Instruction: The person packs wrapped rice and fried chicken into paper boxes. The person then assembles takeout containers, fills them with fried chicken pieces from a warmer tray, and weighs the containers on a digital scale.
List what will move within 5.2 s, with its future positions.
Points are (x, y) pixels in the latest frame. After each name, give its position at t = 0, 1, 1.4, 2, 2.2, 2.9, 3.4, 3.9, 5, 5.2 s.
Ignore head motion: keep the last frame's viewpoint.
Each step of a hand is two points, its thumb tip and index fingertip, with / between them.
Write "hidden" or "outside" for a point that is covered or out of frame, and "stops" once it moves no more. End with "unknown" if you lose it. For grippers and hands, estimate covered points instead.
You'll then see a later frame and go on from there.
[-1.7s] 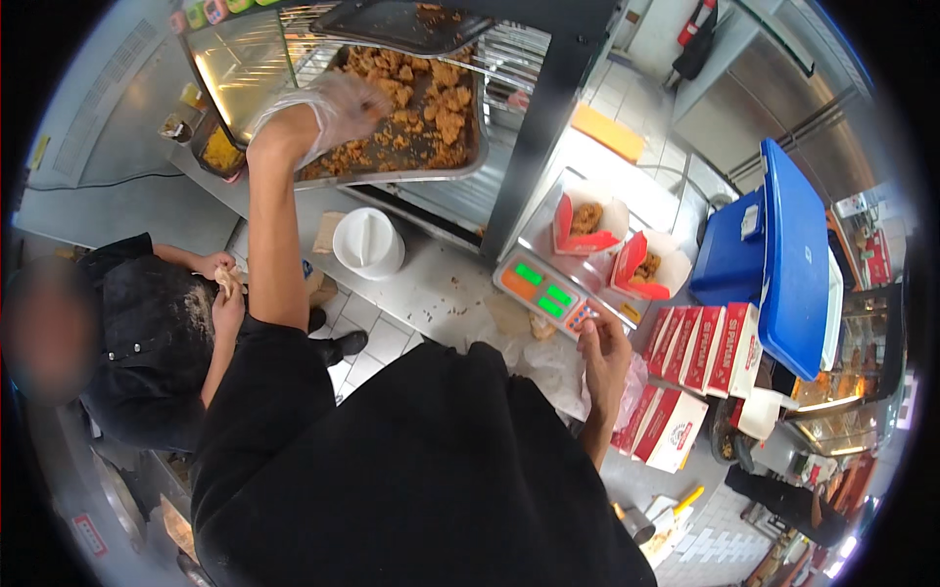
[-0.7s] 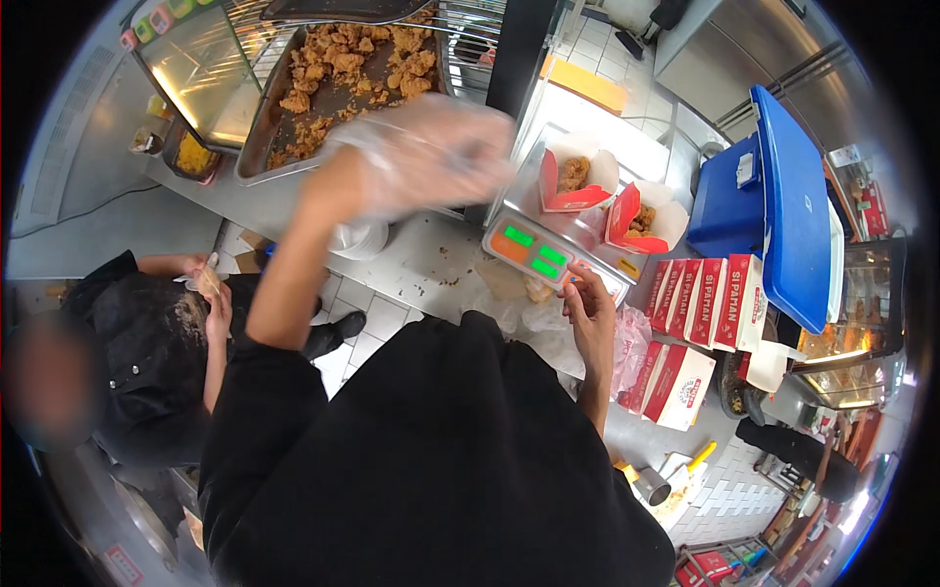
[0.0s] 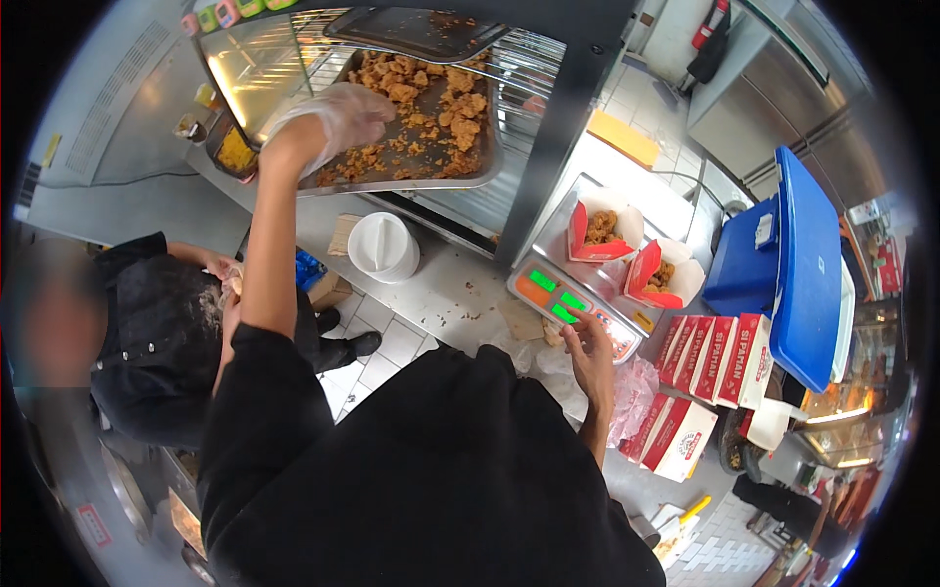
fried chicken piece: hidden hidden hidden hidden hidden hidden hidden (546, 180) (598, 223) (598, 223)
left hand: (385, 127)/(386, 119) (572, 210)/(577, 197) (405, 112)/(419, 101) (415, 104)/(423, 99) (409, 106)/(426, 91) (477, 93)/(457, 85) (441, 104)/(434, 97) (556, 205)/(572, 175) (335, 184)/(333, 163) (361, 190)/(361, 178)
right hand: (566, 327)/(569, 310) (554, 323)/(559, 304) (557, 340)/(560, 322) (559, 328)/(562, 313) (555, 335)/(558, 320) (556, 331)/(558, 317) (562, 333)/(564, 319) (563, 336)/(566, 322) (548, 336)/(554, 318) (540, 336)/(546, 319)

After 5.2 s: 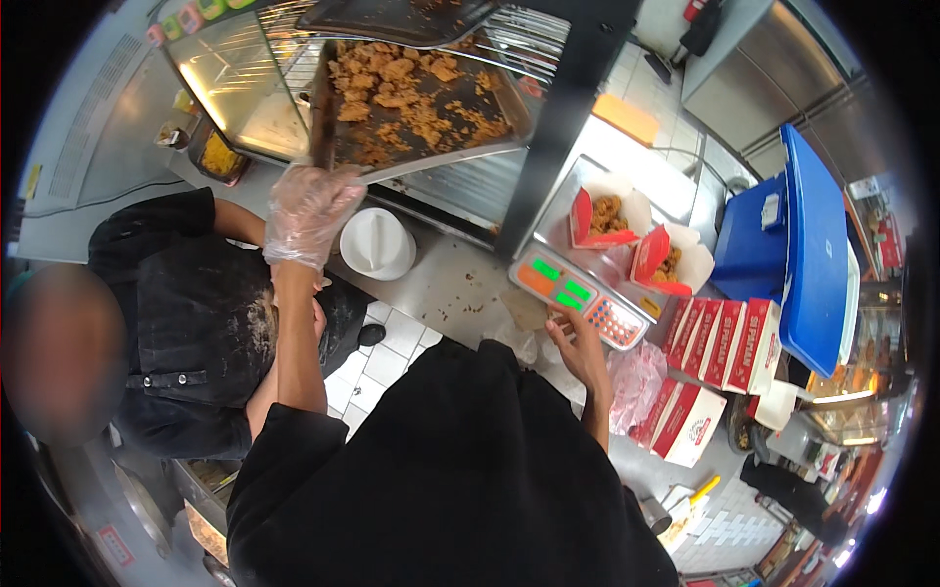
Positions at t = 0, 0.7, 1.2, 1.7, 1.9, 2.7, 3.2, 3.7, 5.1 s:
metal tray of fried chicken: (414, 106) (385, 101) stops
left hand: (352, 188)/(350, 174) (452, 162)/(446, 155) (481, 304)/(476, 303) (478, 317)/(475, 311) (468, 332)/(478, 278) (508, 422)/(525, 410) (546, 533)/(553, 531) (553, 546)/(549, 536) (435, 514)/(431, 517)
right hand: (549, 326)/(553, 308) (608, 296)/(619, 283) (603, 263)/(608, 252) (655, 294)/(673, 290) (632, 316)/(644, 311) (442, 492)/(447, 491) (535, 564)/(538, 559) (595, 573)/(595, 569) (591, 551)/(586, 550)

